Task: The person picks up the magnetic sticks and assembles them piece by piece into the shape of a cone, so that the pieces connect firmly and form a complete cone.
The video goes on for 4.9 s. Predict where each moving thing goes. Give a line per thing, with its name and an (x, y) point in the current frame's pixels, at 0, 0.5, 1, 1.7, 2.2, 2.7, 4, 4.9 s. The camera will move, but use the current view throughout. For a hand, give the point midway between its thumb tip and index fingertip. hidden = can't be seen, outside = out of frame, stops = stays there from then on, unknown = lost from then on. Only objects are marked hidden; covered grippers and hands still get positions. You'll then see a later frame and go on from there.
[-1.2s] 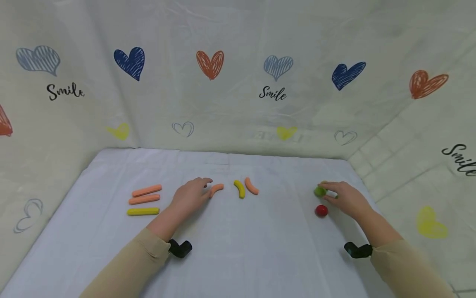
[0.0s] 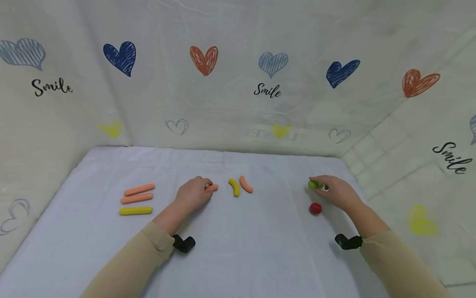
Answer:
salmon curved magnetic stick: (211, 189) (211, 198) (212, 203) (213, 207) (216, 208) (217, 211) (214, 215) (213, 215)
green magnetic ball: (313, 185) (296, 187) (274, 195) (239, 206) (230, 208) stops
left hand: (218, 190) (219, 198) (220, 205) (222, 209) (225, 209) (225, 212) stops
right hand: (319, 187) (302, 189) (278, 196) (245, 209) (235, 210) (233, 210) (248, 194) (253, 186)

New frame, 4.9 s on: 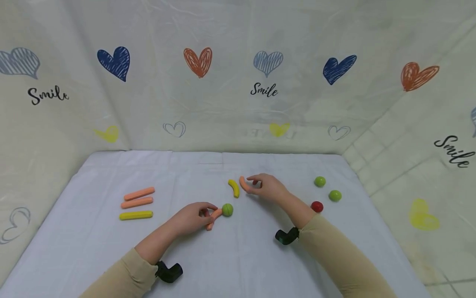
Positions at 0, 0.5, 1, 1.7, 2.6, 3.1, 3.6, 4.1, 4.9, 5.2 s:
salmon curved magnetic stick: (213, 217) (214, 217) (213, 217) (214, 217) (213, 216) (214, 217) (214, 217) (214, 216) (215, 223) (216, 228)
salmon curved magnetic stick: (245, 185) (246, 186) (249, 188) (250, 191) (251, 193) (250, 195) (247, 203) (243, 206) (240, 206) (237, 206)
left hand: (222, 215) (222, 216) (223, 216) (223, 216) (223, 216) (222, 216) (223, 216) (222, 215) (222, 223) (223, 228)
right hand: (253, 186) (253, 187) (257, 188) (254, 189) (257, 193) (258, 196) (252, 205) (248, 209) (244, 208) (242, 209)

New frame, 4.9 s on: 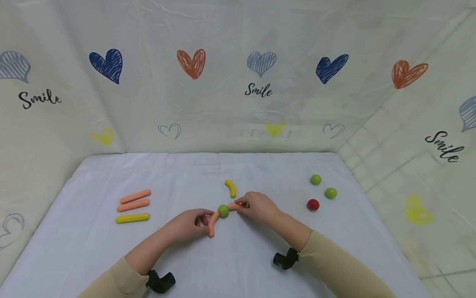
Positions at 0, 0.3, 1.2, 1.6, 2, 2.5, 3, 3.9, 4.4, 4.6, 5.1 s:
salmon curved magnetic stick: (212, 223) (213, 229) (214, 232) (213, 233) (215, 240) (218, 245) stops
salmon curved magnetic stick: (237, 206) (234, 207) (236, 207) (236, 207) (229, 207) (223, 210) stops
green magnetic ball: (223, 211) (221, 213) (223, 217) (222, 217) (220, 223) stops
left hand: (219, 223) (220, 229) (234, 208) (235, 211) (230, 215) (227, 218) (230, 210) stops
right hand: (241, 208) (239, 209) (249, 211) (248, 211) (242, 208) (236, 209) (245, 201) (309, 176) (324, 176) (322, 177) (319, 177)

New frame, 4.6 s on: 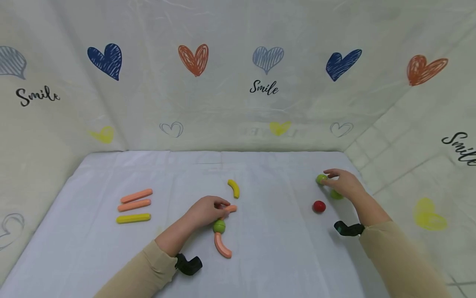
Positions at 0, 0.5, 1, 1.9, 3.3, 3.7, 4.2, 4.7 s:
green magnetic ball: (321, 180) (319, 178) (306, 179) (253, 205) (241, 207) stops
right hand: (329, 178) (325, 178) (312, 179) (260, 206) (251, 199) (253, 189) (241, 186) (239, 188)

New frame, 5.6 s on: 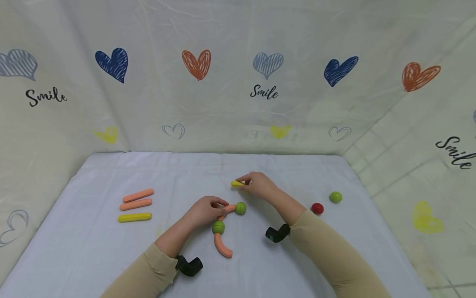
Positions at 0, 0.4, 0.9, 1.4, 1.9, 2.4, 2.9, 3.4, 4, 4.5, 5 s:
salmon curved magnetic stick: (221, 247) (221, 247) (221, 247) (221, 247) (225, 251) (235, 253) (240, 253) stops
salmon curved magnetic stick: (227, 209) (227, 210) (227, 210) (226, 210) (225, 212) (219, 219) (216, 225) stops
yellow curved magnetic stick: (239, 184) (250, 193) (260, 210) (256, 213) (254, 210) (243, 203) (236, 200) stops
green magnetic ball: (219, 227) (219, 227) (219, 227) (218, 227) (219, 231) (222, 238) (224, 242) stops
green magnetic ball: (241, 208) (240, 208) (240, 208) (241, 208) (238, 209) (230, 208) (223, 211) (225, 211) stops
left hand: (234, 210) (234, 210) (234, 210) (235, 210) (233, 212) (228, 218) (225, 224) (224, 217) (227, 205) (235, 201) (240, 201)
right hand: (244, 186) (253, 193) (264, 210) (259, 214) (256, 211) (248, 205) (240, 203) (244, 200) (264, 194) (312, 187) (338, 189)

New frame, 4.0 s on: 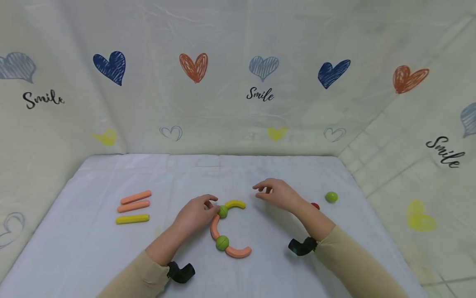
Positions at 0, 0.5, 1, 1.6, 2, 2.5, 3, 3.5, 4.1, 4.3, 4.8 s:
green magnetic ball: (332, 197) (332, 197) (332, 197) (331, 196) (327, 191) (307, 189) (275, 201) (255, 207) (249, 207) (249, 206) (248, 203)
left hand: (225, 205) (233, 201) (237, 202) (239, 205) (239, 206) (239, 205) (238, 205) (239, 203) stops
right hand: (261, 194) (308, 187) (333, 189) (336, 197) (331, 191) (313, 191) (281, 203) (260, 209) (256, 207) (257, 204) (254, 216)

